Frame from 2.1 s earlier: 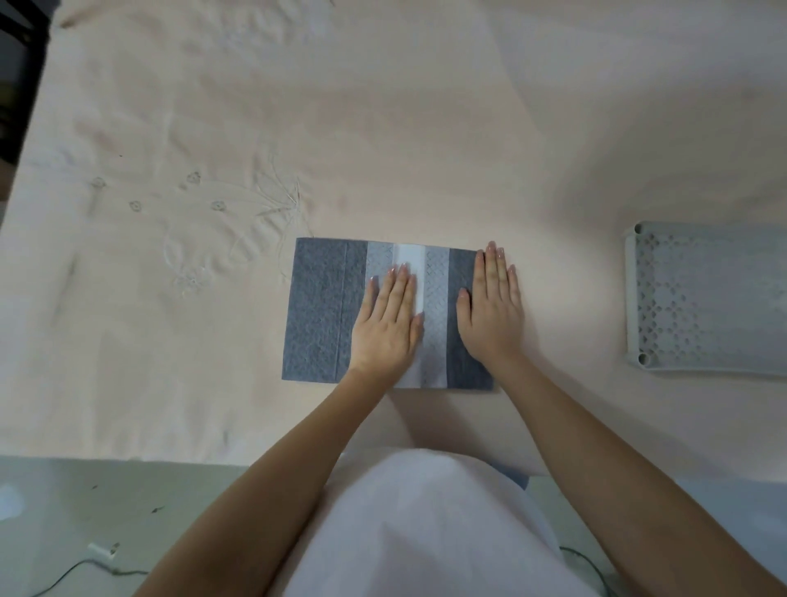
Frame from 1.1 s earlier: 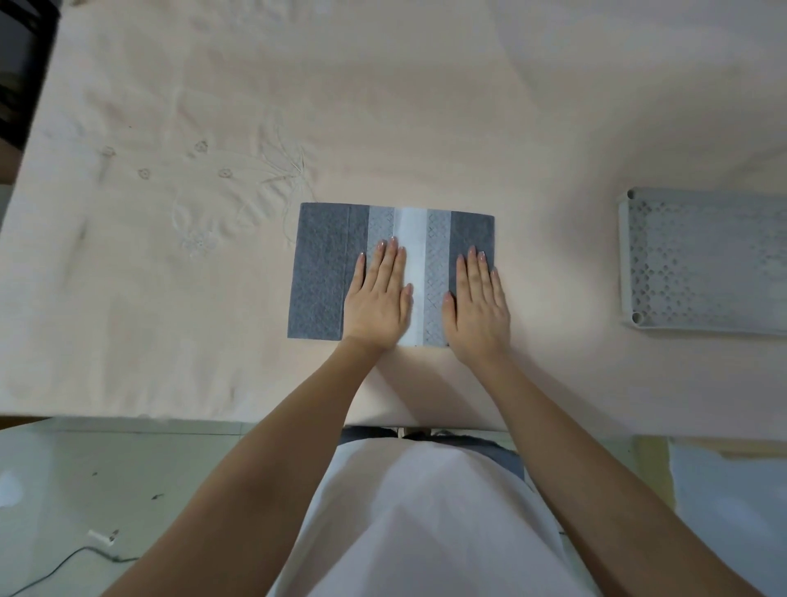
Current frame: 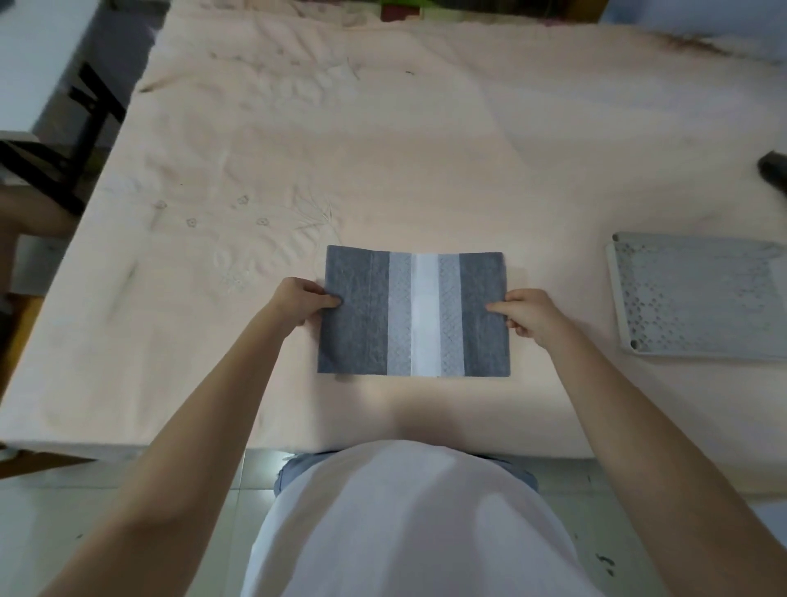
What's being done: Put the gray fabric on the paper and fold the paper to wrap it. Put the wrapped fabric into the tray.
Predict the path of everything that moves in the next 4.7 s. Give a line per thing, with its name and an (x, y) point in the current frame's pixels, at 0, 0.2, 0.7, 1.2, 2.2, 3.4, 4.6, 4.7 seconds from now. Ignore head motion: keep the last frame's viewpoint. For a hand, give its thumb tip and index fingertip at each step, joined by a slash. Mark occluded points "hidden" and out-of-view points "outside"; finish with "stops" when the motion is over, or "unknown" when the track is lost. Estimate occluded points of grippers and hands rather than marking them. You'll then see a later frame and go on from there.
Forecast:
gray fabric wrapped in folded paper: (414, 313) (413, 305) (425, 217) (414, 329) (409, 328) (705, 417) outside outside
left hand: (342, 300)/(332, 300) (337, 294)/(328, 293) (300, 240)/(321, 236) (306, 305)/(324, 312) (337, 323)/(336, 314) (620, 356)/(627, 342) (727, 307)/(726, 295) (717, 302)/(714, 287)
right hand: (486, 309)/(504, 307) (486, 302)/(494, 299) (541, 235)/(517, 240) (508, 310)/(500, 314) (478, 334)/(478, 326) outside/(786, 476) outside outside

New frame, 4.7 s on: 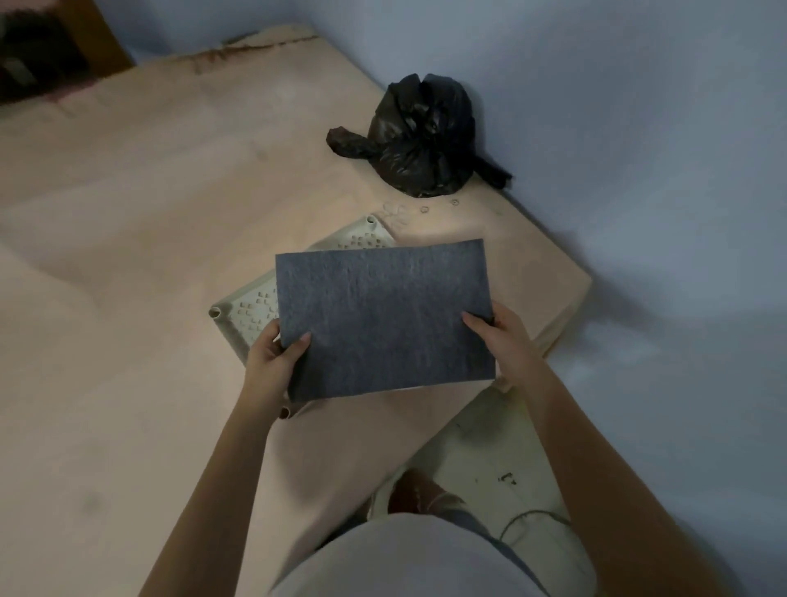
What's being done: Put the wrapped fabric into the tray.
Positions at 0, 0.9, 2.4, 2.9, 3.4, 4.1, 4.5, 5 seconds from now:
gray fabric wrapped in folded paper: (386, 319) (350, 290) (337, 309) stops
left hand: (308, 333)/(302, 316) (293, 335)/(282, 328) (337, 310)/(305, 291) (297, 316)/(265, 306) (294, 314)/(262, 303) (292, 316)/(260, 305) (293, 316)/(262, 306) (357, 340)/(311, 317)
right hand: (463, 310)/(462, 301) (396, 249)/(391, 244) (384, 265)/(384, 265) (385, 267)/(385, 266) (349, 263)/(347, 241) (353, 266)/(357, 242) (367, 246)/(359, 235) (369, 343)/(334, 289)

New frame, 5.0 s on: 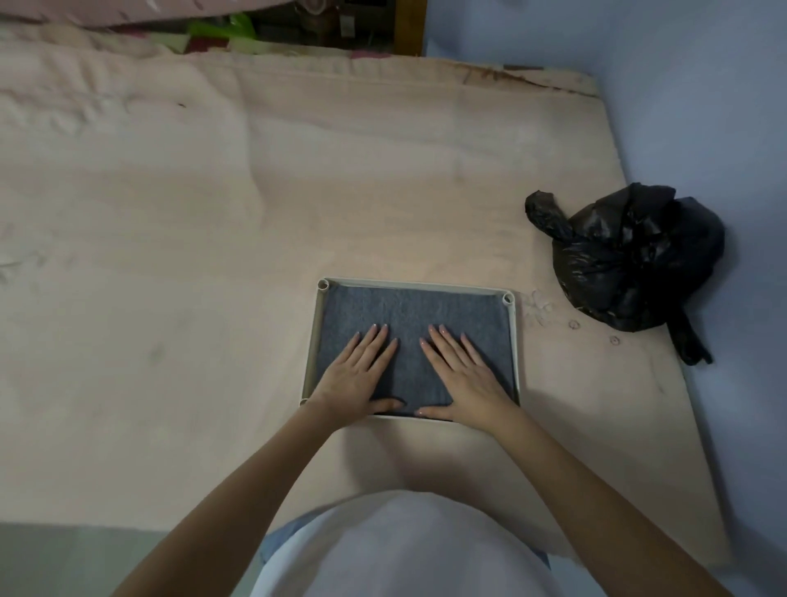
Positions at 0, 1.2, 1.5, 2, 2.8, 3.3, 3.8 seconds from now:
left hand: (407, 397)/(389, 343) (351, 398)/(353, 328) (319, 341)/(300, 310) (326, 364)/(301, 331) (355, 390)/(328, 353) (367, 406)/(338, 370) (361, 398)/(336, 367)
right hand: (414, 408)/(425, 335) (482, 403)/(477, 342) (499, 363)/(517, 325) (488, 373)/(519, 344) (517, 403)/(542, 377) (536, 422)/(557, 393) (534, 420)/(560, 387)

